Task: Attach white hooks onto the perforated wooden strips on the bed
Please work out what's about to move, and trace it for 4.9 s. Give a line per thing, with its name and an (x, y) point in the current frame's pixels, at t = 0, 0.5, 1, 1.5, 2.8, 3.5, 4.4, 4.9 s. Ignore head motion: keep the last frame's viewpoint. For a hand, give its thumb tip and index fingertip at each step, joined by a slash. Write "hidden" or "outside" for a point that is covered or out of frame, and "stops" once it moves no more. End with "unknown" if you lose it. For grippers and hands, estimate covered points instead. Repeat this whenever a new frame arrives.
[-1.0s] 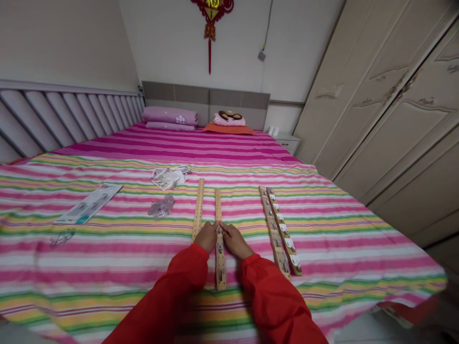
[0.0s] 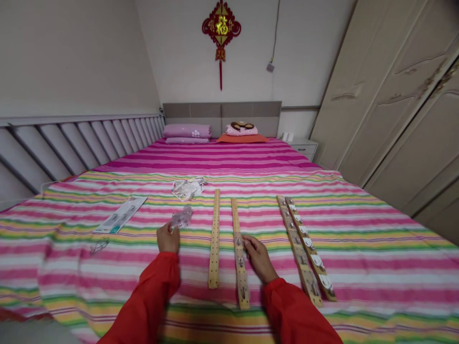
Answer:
clear adhesive hook: hidden (180, 230) (185, 232) (213, 241) (239, 225) stops
right hand: (244, 240)/(241, 238) (244, 240)/(241, 238) (245, 240)/(241, 238) (248, 238)/(245, 237) (242, 222)/(243, 223) (240, 222)/(241, 223) (239, 225)/(232, 219) (239, 225)/(236, 228)

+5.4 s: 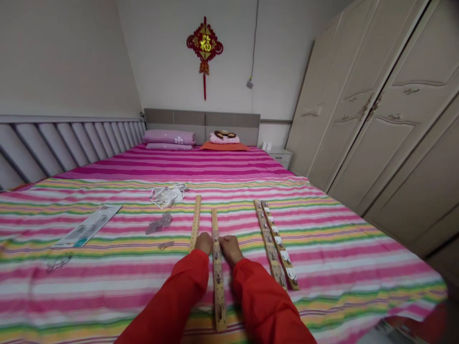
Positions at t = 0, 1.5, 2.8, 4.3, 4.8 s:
perforated wooden strip with several clear hooks: (217, 264) (219, 283) stops
clear adhesive hook: (216, 240) (217, 253) stops
clear adhesive hook: (166, 245) (171, 241) (215, 235) stops
left hand: (212, 240)/(213, 242) (171, 244)/(170, 242) (216, 235)/(213, 232) (214, 236)/(218, 232) (217, 235)/(219, 235)
right hand: (218, 238)/(220, 247) (223, 251)/(222, 255) (220, 236)/(221, 239) (220, 237)/(215, 230) (218, 237)/(213, 232)

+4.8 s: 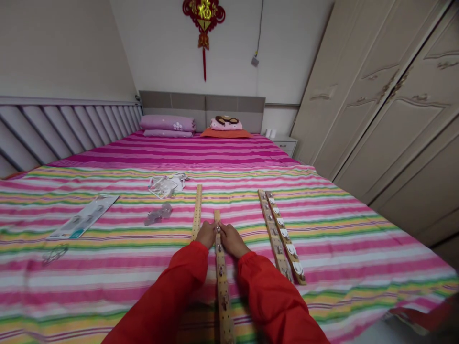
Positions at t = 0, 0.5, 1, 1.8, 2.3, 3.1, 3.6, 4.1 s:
perforated wooden strip with several clear hooks: (221, 270) (220, 262) stops
clear adhesive hook: hidden hidden hidden (205, 229) (214, 238) (218, 214) stops
left hand: (219, 226)/(221, 227) (203, 223)/(205, 217) unknown
right hand: (220, 229)/(215, 223) (221, 228)/(220, 218) (222, 226)/(223, 217) (228, 222)/(223, 226) (217, 232)/(215, 234) (221, 210)/(223, 213) (220, 211)/(222, 214) (220, 213)/(218, 208)

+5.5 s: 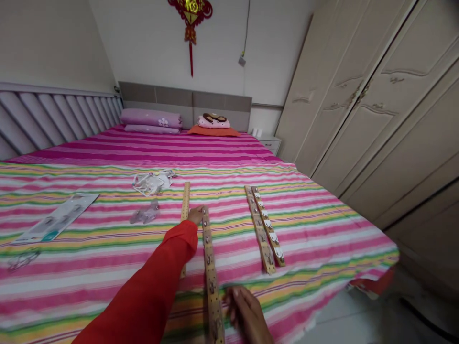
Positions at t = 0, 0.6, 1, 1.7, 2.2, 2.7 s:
perforated wooden strip with several clear hooks: (209, 264) hidden hidden (245, 224) (248, 225) (249, 226)
clear adhesive hook: (208, 239) hidden hidden (244, 210) stops
clear adhesive hook: (206, 224) hidden hidden (244, 199) stops
clear adhesive hook: (204, 211) hidden hidden (242, 190) stops
left hand: (206, 206)/(204, 205) (202, 207)/(201, 207) (148, 237)/(149, 233) (151, 240)/(154, 236) stops

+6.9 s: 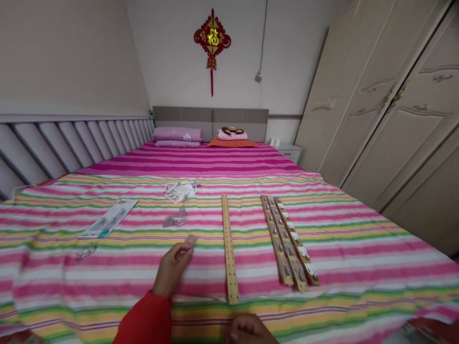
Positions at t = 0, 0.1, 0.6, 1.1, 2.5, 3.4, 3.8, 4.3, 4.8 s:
clear adhesive hook: (190, 242) (201, 252) (231, 286) (239, 281) (233, 279) (238, 280) (238, 283) (235, 279) (233, 274)
left hand: (193, 249)/(191, 250) (202, 261)/(201, 262) (232, 299)/(233, 298) (227, 285)/(227, 284) (235, 273)/(233, 286) (239, 265)/(233, 276) (243, 268)/(233, 275) (236, 262)/(229, 274) (185, 222)/(185, 217)
right hand: (231, 332)/(232, 343) (233, 313)/(231, 320) (237, 287)/(236, 280) (242, 271)/(240, 265) (233, 264)/(233, 260) (242, 283)/(242, 288) (237, 284)/(243, 290) (235, 285)/(239, 289) (235, 283)/(234, 288)

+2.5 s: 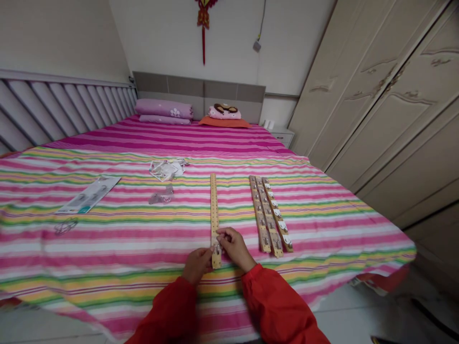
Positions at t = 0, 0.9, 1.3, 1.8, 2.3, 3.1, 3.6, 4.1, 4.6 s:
clear adhesive hook: hidden hidden hidden hidden (165, 197) (191, 229) (214, 240) (216, 224) (216, 222)
left hand: (218, 243)/(217, 254) (222, 237)/(216, 246) (226, 239)/(216, 245) (220, 235)/(213, 245) (171, 199)/(171, 194) (190, 232)/(195, 232) (208, 247)/(212, 242) (214, 224)/(212, 223) (215, 222)/(213, 224)
right hand: (216, 236)/(217, 233) (224, 251)/(224, 255) (220, 252)/(225, 257) (218, 253)/(222, 256) (218, 251)/(217, 256) (225, 242)/(222, 248) (216, 242)/(217, 244) (219, 218)/(220, 218) (218, 215)/(218, 215)

